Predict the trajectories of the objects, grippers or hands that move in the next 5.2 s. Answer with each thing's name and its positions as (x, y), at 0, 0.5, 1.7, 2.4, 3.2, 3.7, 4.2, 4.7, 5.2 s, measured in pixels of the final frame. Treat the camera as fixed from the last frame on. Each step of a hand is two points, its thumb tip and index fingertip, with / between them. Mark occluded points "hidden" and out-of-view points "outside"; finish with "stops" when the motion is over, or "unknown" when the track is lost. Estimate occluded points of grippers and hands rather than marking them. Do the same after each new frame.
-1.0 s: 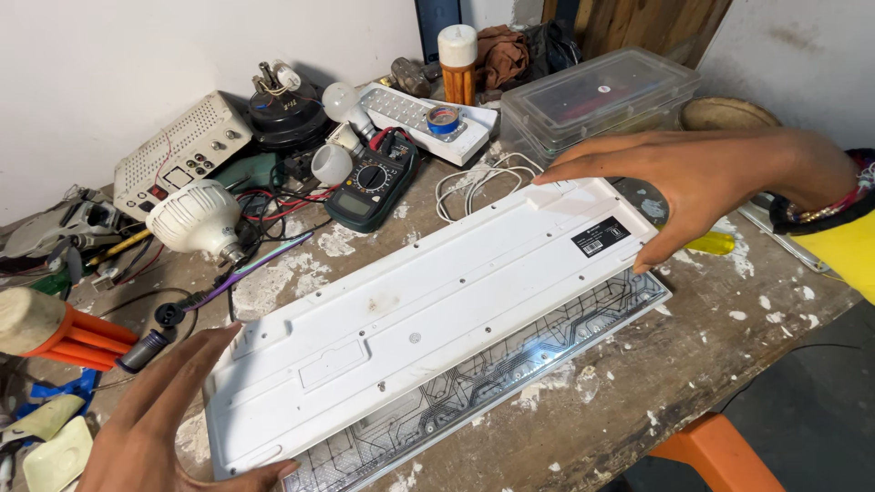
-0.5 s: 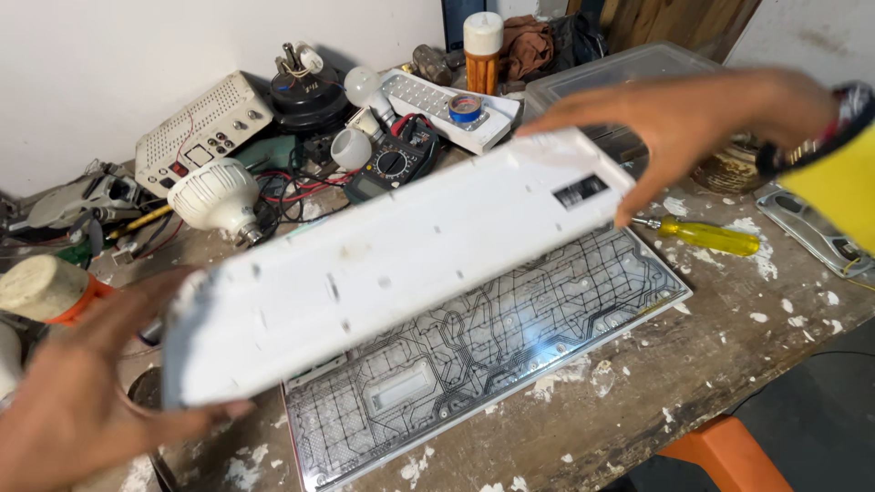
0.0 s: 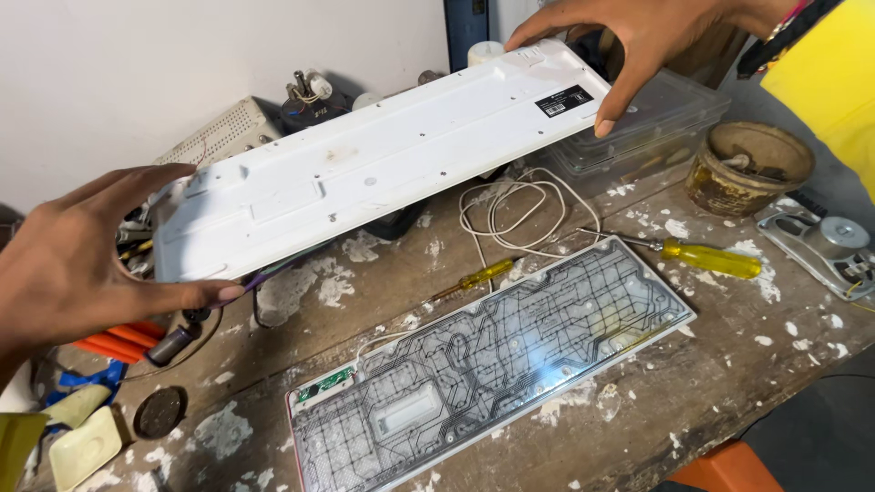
white plastic keyboard back cover: (383, 157) (332, 121) (286, 159) (283, 168) (291, 166) (294, 166) (294, 165) (278, 167) (278, 167)
left hand: (219, 304)/(170, 169) (163, 273)/(110, 123) (149, 264)/(138, 164) (154, 274)/(146, 173) (194, 248)/(180, 172) (221, 225)/(223, 199) (221, 227)/(227, 200) (166, 250)/(160, 210) (360, 400)/(338, 346)
right hand: (604, 143)/(518, 46) (558, 112)/(476, 31) (443, 152)/(386, 98) (447, 168)/(379, 106) (446, 166)/(383, 105) (447, 165)/(383, 108) (446, 165)/(387, 115) (468, 153)/(408, 102) (516, 246)/(490, 211)

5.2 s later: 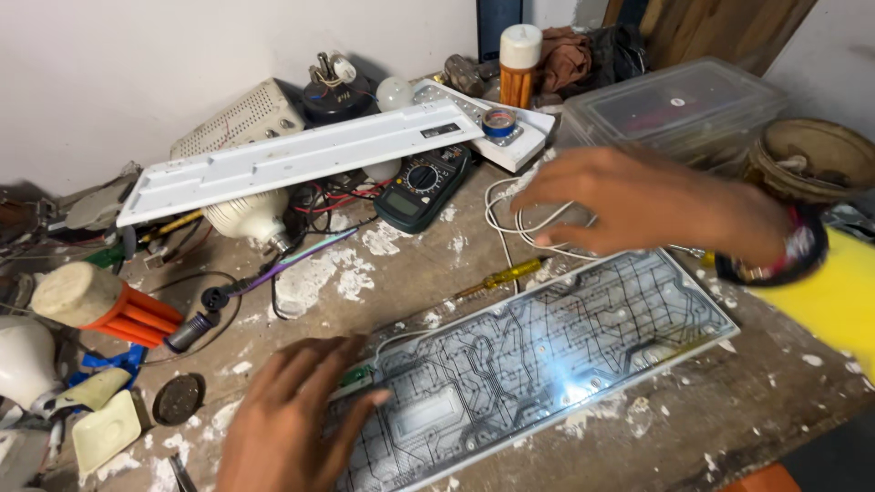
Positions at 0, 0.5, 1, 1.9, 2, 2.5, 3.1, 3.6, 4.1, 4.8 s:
left hand: (377, 398)/(357, 341) (459, 485)/(413, 353) (450, 477)/(410, 355) (520, 289)/(521, 280) (506, 307)/(507, 299) (423, 374)/(436, 347) (407, 418)/(413, 364) (441, 465)/(416, 367) (438, 480)/(414, 373) (444, 475)/(422, 378)
right hand: (545, 246)/(518, 207) (586, 405)/(519, 308) (590, 408)/(519, 320) (553, 301)/(548, 283) (550, 304)/(560, 289) (588, 394)/(521, 318) (595, 401)/(528, 338) (602, 401)/(531, 334) (606, 411)/(545, 344) (604, 411)/(541, 334)

